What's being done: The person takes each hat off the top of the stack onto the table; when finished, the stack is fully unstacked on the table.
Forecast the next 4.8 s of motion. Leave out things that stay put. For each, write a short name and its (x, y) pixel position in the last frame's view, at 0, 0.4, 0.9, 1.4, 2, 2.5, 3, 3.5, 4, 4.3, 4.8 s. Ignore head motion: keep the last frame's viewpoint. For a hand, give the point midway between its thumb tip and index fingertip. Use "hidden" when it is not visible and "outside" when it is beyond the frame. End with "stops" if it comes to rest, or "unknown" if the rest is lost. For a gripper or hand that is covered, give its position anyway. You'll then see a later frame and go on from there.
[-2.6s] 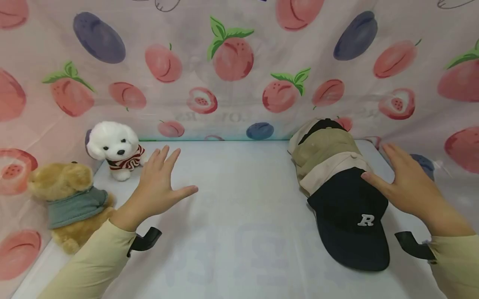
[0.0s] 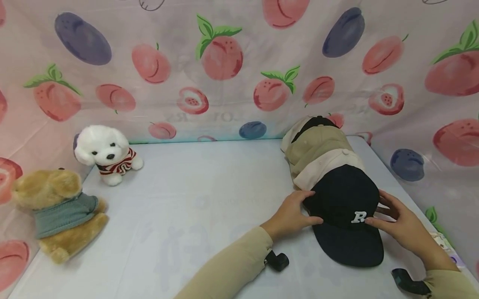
black cap with white R: (344, 213) (345, 213) (346, 214) (347, 214) (347, 215) (346, 215) (349, 215) (347, 217) (351, 211) (345, 208) (333, 201)
left hand: (319, 205) (319, 205) (326, 193) (339, 180) (342, 181) (341, 180) (339, 180) (344, 180) (343, 177) (337, 170) (319, 160)

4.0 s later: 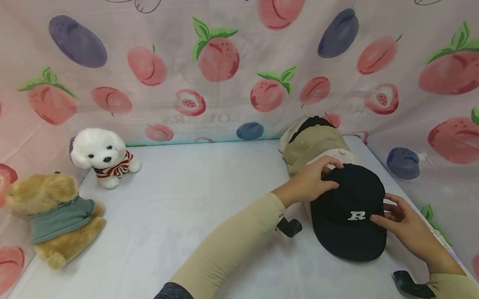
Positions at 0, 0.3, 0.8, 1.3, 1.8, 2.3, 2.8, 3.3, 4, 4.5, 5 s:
black cap with white R: (349, 210) (343, 207) (330, 200) (310, 187) (284, 182) (262, 178) (245, 180) (230, 178) (203, 168) (192, 166) (187, 163)
left hand: (340, 176) (334, 169) (316, 160) (291, 149) (267, 142) (242, 142) (230, 143) (217, 141) (196, 132) (186, 130) (176, 128)
right hand: (374, 204) (371, 203) (362, 198) (342, 190) (314, 187) (290, 188) (272, 190) (257, 187) (230, 178) (218, 176) (210, 171)

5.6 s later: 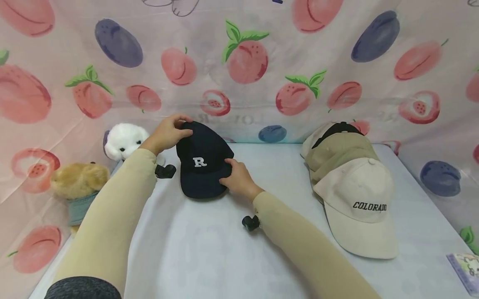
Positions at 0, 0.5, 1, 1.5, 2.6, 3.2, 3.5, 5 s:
black cap with white R: (204, 159) (201, 159) (200, 158) (196, 155) stops
left hand: (194, 127) (195, 128) (194, 127) (191, 127) (192, 128) (204, 135) (217, 143) (309, 185)
right hand: (225, 169) (221, 169) (217, 168) (214, 167) (210, 166) (218, 164) (229, 164) (379, 192)

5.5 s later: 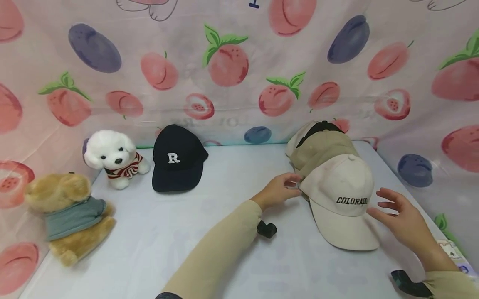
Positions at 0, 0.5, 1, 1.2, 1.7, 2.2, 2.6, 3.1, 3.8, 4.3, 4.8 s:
cream COLORADO cap: (341, 199) (341, 200) (340, 200) (341, 200) (340, 201) (341, 201) (339, 204) (337, 205) (327, 200) (308, 190) (285, 186)
left hand: (303, 185) (308, 188) (309, 191) (310, 191) (309, 192) (309, 193) (308, 190) (304, 188) (291, 178) (273, 167) (258, 164)
right hand: (373, 199) (369, 205) (366, 204) (366, 204) (366, 203) (366, 201) (365, 202) (362, 202) (352, 197) (331, 187) (308, 182)

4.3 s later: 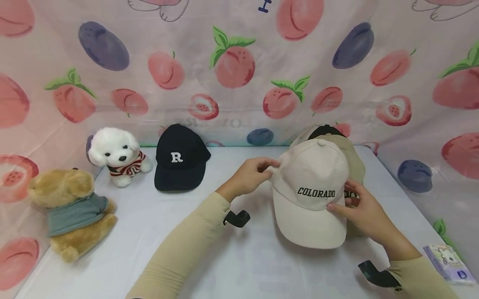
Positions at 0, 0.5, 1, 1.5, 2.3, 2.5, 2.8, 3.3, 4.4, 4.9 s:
cream COLORADO cap: (311, 192) (289, 187) (276, 184) (265, 171) (258, 172) (255, 171) (249, 171) (242, 167) (232, 159) (227, 158)
left hand: (277, 169) (261, 165) (254, 165) (243, 154) (239, 146) (238, 146) (233, 145) (227, 142) (220, 136) (214, 135)
right hand: (334, 189) (311, 184) (300, 183) (291, 191) (281, 193) (277, 192) (271, 190) (260, 186) (247, 178) (241, 177)

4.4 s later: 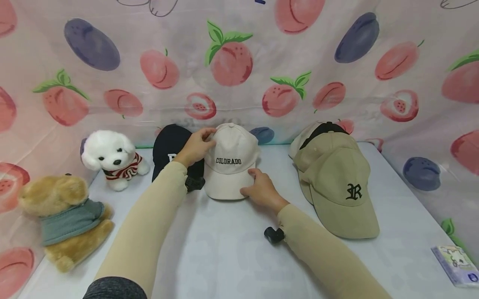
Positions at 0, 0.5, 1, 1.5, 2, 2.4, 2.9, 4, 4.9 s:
cream COLORADO cap: (231, 160) (225, 159) (221, 159) (226, 158) (228, 156) (225, 156) stops
left hand: (218, 136) (212, 135) (207, 135) (214, 137) (216, 136) (210, 136) (208, 138) (238, 169) (286, 185)
right hand: (247, 179) (241, 177) (238, 177) (238, 178) (239, 179) (238, 178) (238, 176) (281, 181) (346, 198)

